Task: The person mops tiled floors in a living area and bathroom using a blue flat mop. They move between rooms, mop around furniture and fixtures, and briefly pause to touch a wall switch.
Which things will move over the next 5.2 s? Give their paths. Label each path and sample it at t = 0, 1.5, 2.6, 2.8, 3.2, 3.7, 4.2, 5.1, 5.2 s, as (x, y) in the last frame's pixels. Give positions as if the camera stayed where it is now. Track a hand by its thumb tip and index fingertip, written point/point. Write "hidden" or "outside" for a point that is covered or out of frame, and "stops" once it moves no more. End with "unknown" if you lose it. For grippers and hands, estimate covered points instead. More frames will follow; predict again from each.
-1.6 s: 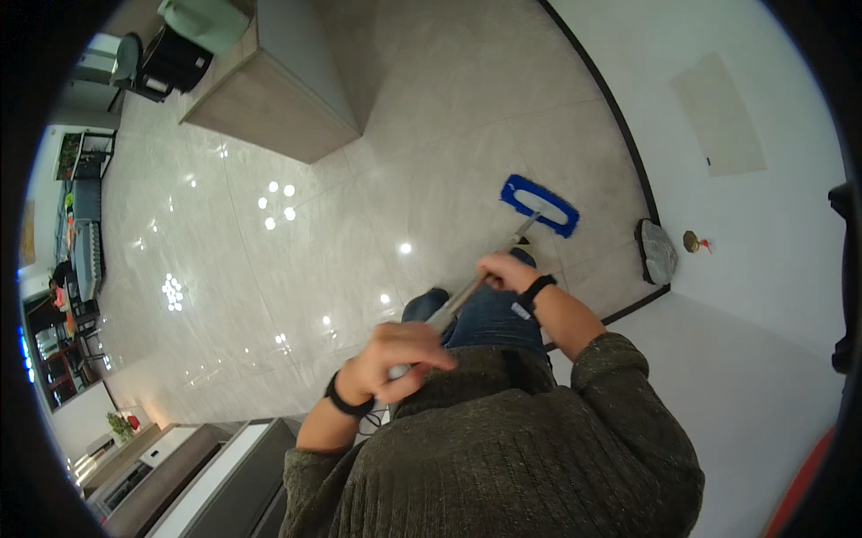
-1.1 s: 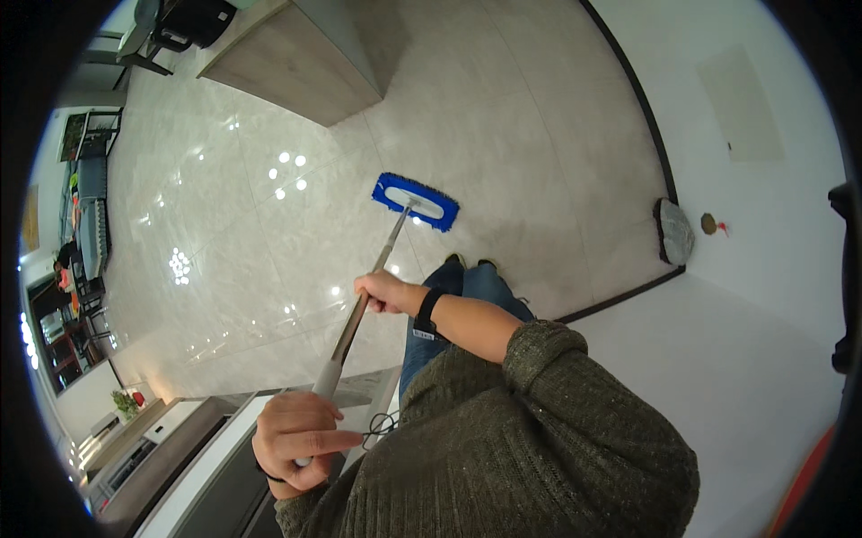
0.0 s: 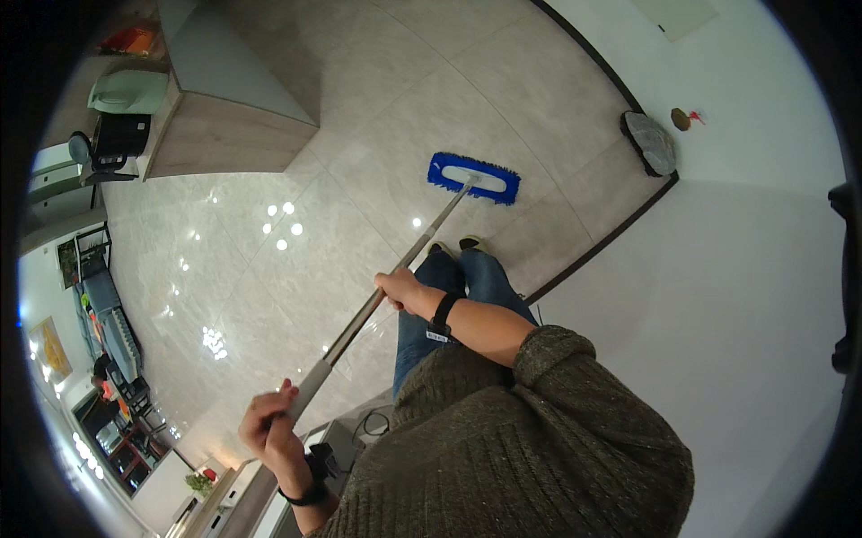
blue flat mop: (471, 180) (533, 196) (332, 296) (271, 331) (222, 375) (224, 348) (195, 365) (176, 362) (167, 365)
left hand: (284, 414)/(287, 401) (328, 368)/(332, 338) (257, 407)/(263, 405) (224, 446)/(230, 442) (221, 468)/(217, 463) (209, 434)/(209, 429) (201, 453)/(199, 452) (188, 439)/(185, 437) (185, 439)/(182, 436)
right hand: (377, 278)/(385, 290) (425, 256)/(432, 268) (336, 332)/(342, 336) (287, 368)/(293, 371) (265, 372)/(270, 374) (255, 347)/(258, 345) (241, 346)/(245, 345) (215, 367)/(218, 367) (208, 367)/(211, 368)

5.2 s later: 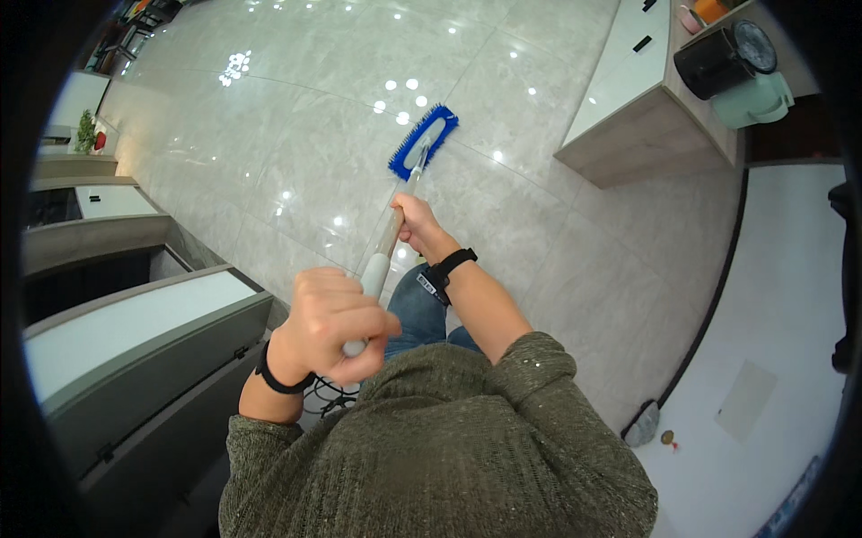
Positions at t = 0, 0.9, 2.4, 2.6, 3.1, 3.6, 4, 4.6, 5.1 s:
blue flat mop: (423, 145) (455, 91) outside outside outside outside (561, 15) outside outside
left hand: (364, 339)/(375, 336) (319, 217)/(333, 211) outside outside outside outside outside outside outside
right hand: (393, 201)/(400, 212) (397, 166)/(406, 173) (396, 30)/(398, 36) (429, 35)/(429, 40) (399, 40)/(401, 44) outside/(435, 3) (520, 24)/(523, 26) (450, 2)/(453, 3) outside

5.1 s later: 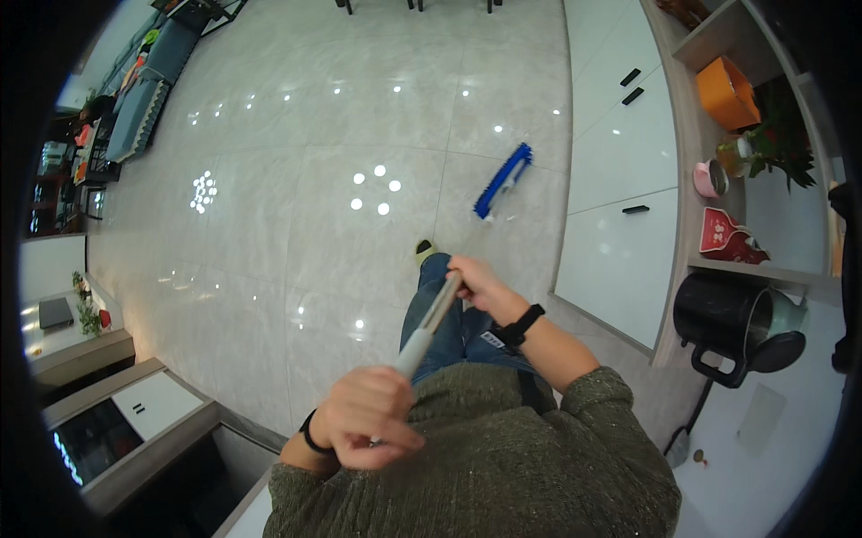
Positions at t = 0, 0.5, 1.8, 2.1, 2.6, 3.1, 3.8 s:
blue flat mop: (502, 184) (455, 138) (489, 65) (430, 36) (528, 7) (510, 2) (523, 7)
left hand: (403, 440)/(414, 438) (305, 283)/(316, 279) (342, 157)/(352, 161) (340, 127)/(356, 122) (411, 43)/(426, 39) outside outside
right hand: (449, 261)/(452, 270) (400, 229)/(402, 233) (418, 165)/(419, 167) (374, 129)/(378, 133) (462, 79)/(463, 83) (433, 49)/(434, 52) (696, 189)/(691, 202)

